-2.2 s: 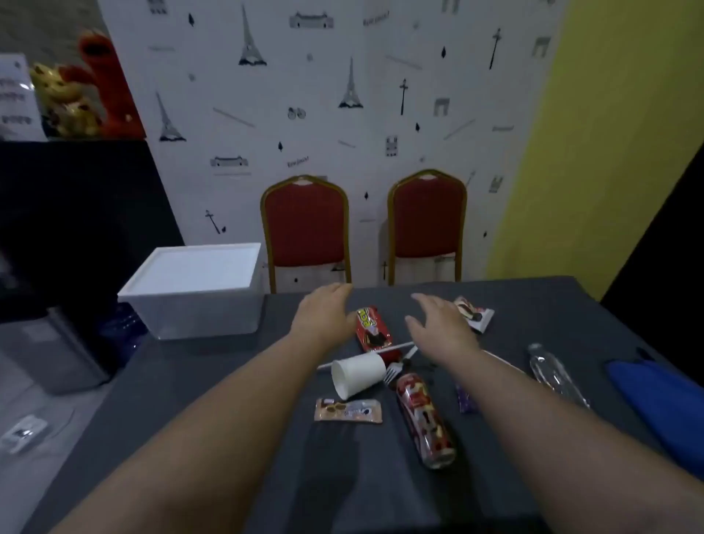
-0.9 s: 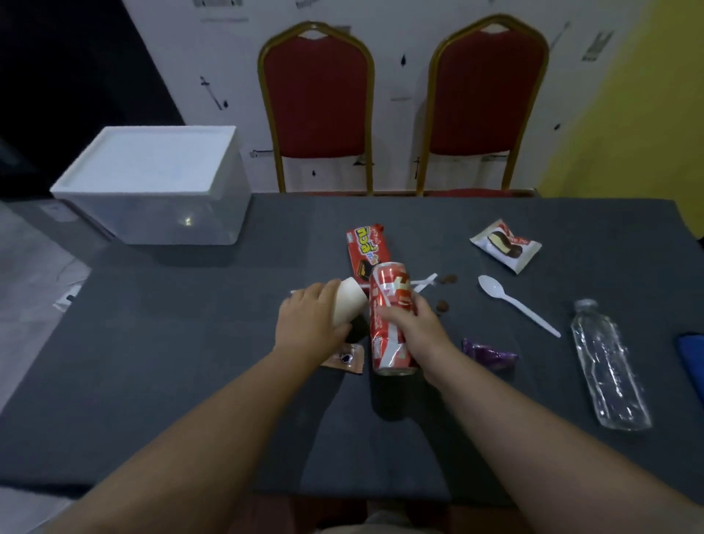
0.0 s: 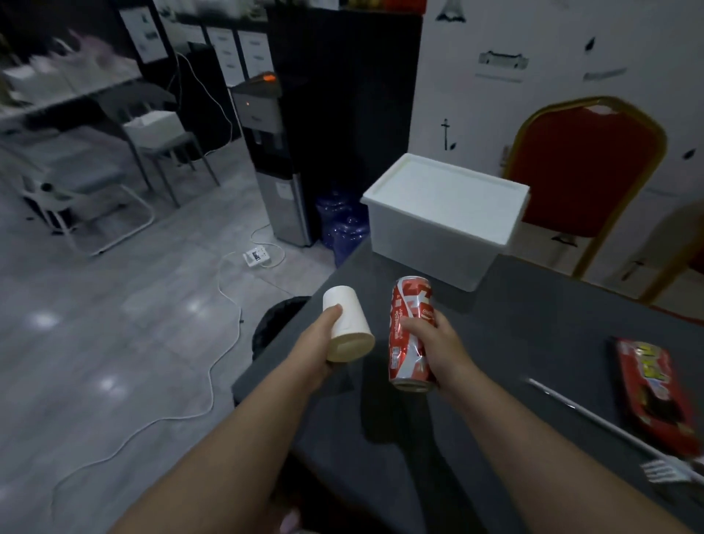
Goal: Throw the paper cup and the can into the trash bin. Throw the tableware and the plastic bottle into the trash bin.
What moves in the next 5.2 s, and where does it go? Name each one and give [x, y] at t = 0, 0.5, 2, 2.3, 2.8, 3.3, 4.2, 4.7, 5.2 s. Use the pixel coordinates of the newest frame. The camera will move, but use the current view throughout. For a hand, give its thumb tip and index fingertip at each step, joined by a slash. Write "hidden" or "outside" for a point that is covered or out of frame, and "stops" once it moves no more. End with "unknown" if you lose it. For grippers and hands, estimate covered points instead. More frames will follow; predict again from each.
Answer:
white paper cup: [348, 323] [273, 271] [278, 312] hidden hidden hidden hidden hidden hidden
red drink can: [410, 333] [326, 276] [292, 320] [292, 320] hidden hidden hidden hidden hidden
left hand: [343, 309]/[342, 321] [270, 257]/[269, 277] [279, 293]/[279, 300] [283, 267]/[290, 270] [343, 236]/[356, 230] [448, 319]/[465, 306] [596, 421]/[606, 400] outside outside
right hand: [401, 318]/[414, 306] [317, 265]/[336, 263] [304, 298]/[316, 302] [298, 263]/[310, 265] [348, 242]/[365, 243] [474, 353]/[495, 355] [681, 496]/[696, 490] outside outside

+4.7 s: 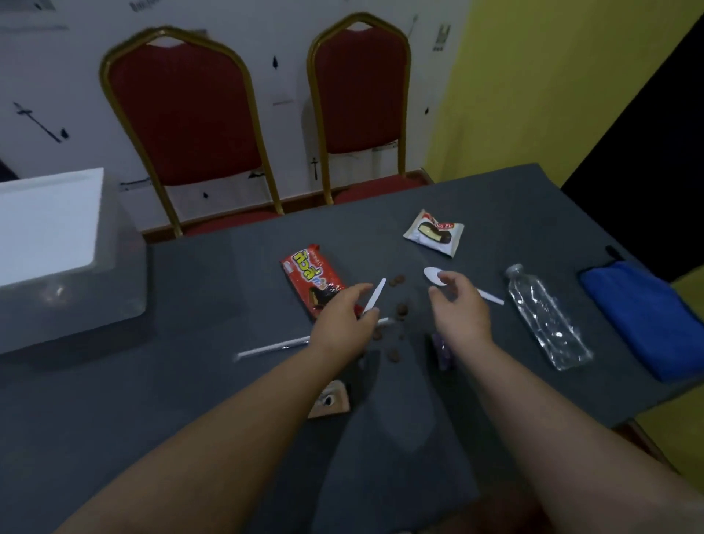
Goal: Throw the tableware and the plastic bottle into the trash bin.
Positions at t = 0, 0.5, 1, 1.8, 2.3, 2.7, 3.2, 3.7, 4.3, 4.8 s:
white plastic spoon: [462, 285] [457, 285] [397, 274] [313, 351] [309, 357] [309, 359] [274, 368] [273, 373] [375, 329] [476, 300]
white plastic fork: [372, 299] [372, 299] [372, 299] [372, 299] [370, 325] [336, 335] [284, 371] [282, 372] [381, 330] [477, 303]
wrapped white straw: [308, 339] [308, 339] [308, 339] [320, 330] [332, 390] [352, 391] [317, 361] [341, 362] [390, 352] [476, 325]
left hand: [375, 305]/[372, 282] [399, 297]/[390, 277] [403, 275]/[397, 272] [311, 323]/[323, 321] [314, 330]/[318, 337] [321, 331]/[324, 339] [269, 340]/[282, 356] [276, 328]/[290, 351] [380, 294]/[390, 319] [472, 272]/[487, 286]
right hand: [434, 285]/[434, 272] [461, 286]/[456, 281] [401, 284]/[406, 305] [380, 303]/[377, 303] [391, 319]/[389, 314] [348, 338]/[352, 344] [317, 362]/[323, 379] [342, 370]/[341, 378] [400, 359]/[401, 378] [530, 318]/[552, 286]

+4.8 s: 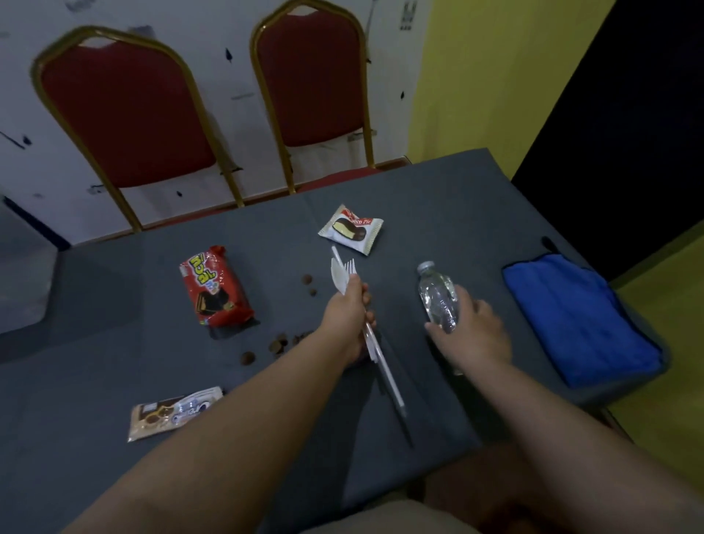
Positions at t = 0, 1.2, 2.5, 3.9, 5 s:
white plastic spoon: [354, 305] outside outside outside hidden
white plastic fork: [361, 308] outside outside hidden hidden
wrapped white straw: [370, 330] outside outside outside hidden
clear plastic bottle: [443, 312] [38, 446] outside [25, 518] hidden
left hand: [357, 275]/[368, 290] outside outside outside/[1, 511] outside
right hand: [426, 322]/[457, 286] outside/[14, 417] outside [9, 512]/[20, 518] outside

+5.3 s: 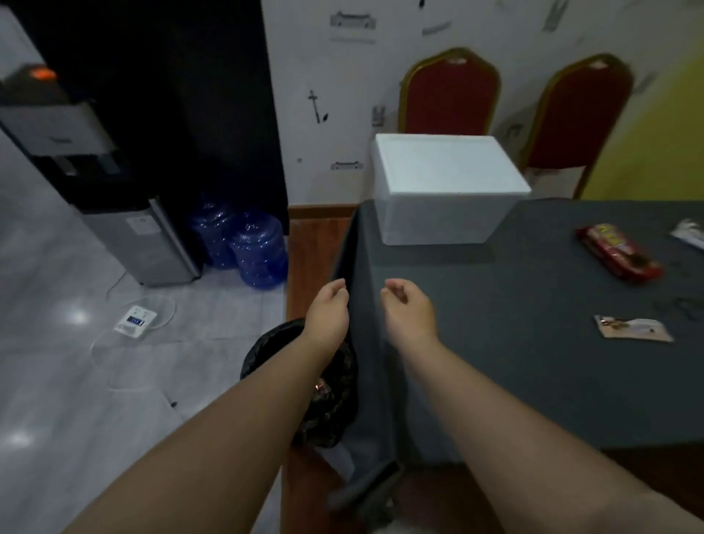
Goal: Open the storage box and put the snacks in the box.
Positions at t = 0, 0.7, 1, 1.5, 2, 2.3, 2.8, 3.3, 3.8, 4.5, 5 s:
clear plastic storage box: [443, 200] [465, 186] [461, 187] [503, 218] [592, 297] [601, 313] [610, 310] [618, 313] [609, 321] [575, 298] [544, 308]
white box lid: [449, 164] [476, 152] [470, 155] [514, 187] [613, 270] [621, 286] [611, 286] [609, 286] [676, 265] [609, 118] [515, 197]
left hand: [343, 287]/[344, 279] [414, 169]/[393, 159] [399, 183]/[385, 169] [435, 214]/[419, 193] [515, 302]/[492, 263] [524, 324]/[497, 280] [490, 303]/[504, 287] [512, 310]/[513, 279] [507, 317]/[498, 281] [477, 226]/[476, 225] [467, 224]/[466, 238]
right hand: [385, 288]/[383, 282] [517, 171]/[531, 157] [516, 180]/[511, 163] [563, 217]/[559, 196] [673, 306]/[660, 272] [686, 317]/[684, 292] [511, 355]/[514, 327] [506, 369]/[523, 341] [577, 283]/[570, 260] outside/[685, 115] [575, 191]/[572, 184]

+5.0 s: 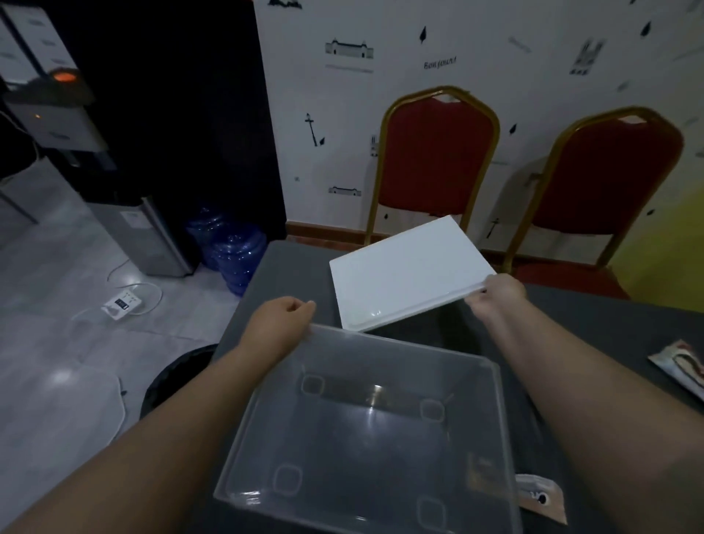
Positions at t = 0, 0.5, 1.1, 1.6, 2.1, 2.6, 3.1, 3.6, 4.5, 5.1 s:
white box lid: [409, 273] [396, 302] stops
red cookie packet: [549, 367] [549, 367] [549, 367] [549, 367] [548, 363] [570, 346] [432, 369] [314, 425] [312, 417] [312, 417]
left hand: [309, 300]/[311, 316] [305, 301]/[306, 315] [318, 297]/[315, 304] [568, 345]/[557, 317] [551, 379]/[514, 358] [576, 355]/[552, 330] [413, 356]/[410, 323] [275, 369]/[285, 320] [455, 410]/[443, 338] outside
right hand: [488, 281]/[481, 272] [470, 336]/[469, 339] [508, 342]/[505, 331] [631, 387]/[627, 375] [563, 374]/[561, 366] [583, 362]/[581, 337] [440, 376]/[446, 367] [315, 433]/[320, 435] [462, 406]/[453, 399] outside

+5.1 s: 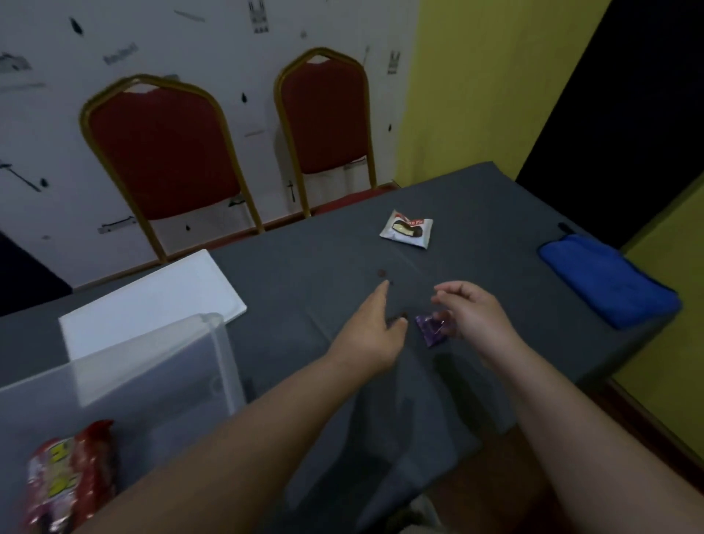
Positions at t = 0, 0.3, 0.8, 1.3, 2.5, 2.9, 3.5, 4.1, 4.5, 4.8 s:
purple snack pouch: [435, 327] [452, 321] [412, 269] [381, 265] [102, 426] [141, 433] [131, 440] stops
white Choco Pie packet: [407, 228] [407, 228] [406, 230] [404, 242] [164, 409] [188, 410] [179, 419] [166, 405] stops
left hand: [407, 312]/[388, 273] [460, 325]/[448, 296] [421, 269]/[417, 268] [388, 263]/[383, 265] [114, 403]/[112, 418] [133, 411]/[129, 420] [131, 401]/[116, 418] [249, 345]/[247, 315] [254, 356]/[261, 332] [247, 358]/[237, 318]
right hand: [439, 295]/[433, 292] [471, 262]/[469, 260] [426, 230]/[424, 224] [404, 239]/[410, 236] [163, 406]/[159, 412] [189, 401]/[197, 391] [179, 391]/[195, 382] [301, 356]/[298, 345] [303, 392]/[303, 372] [297, 391]/[300, 385]

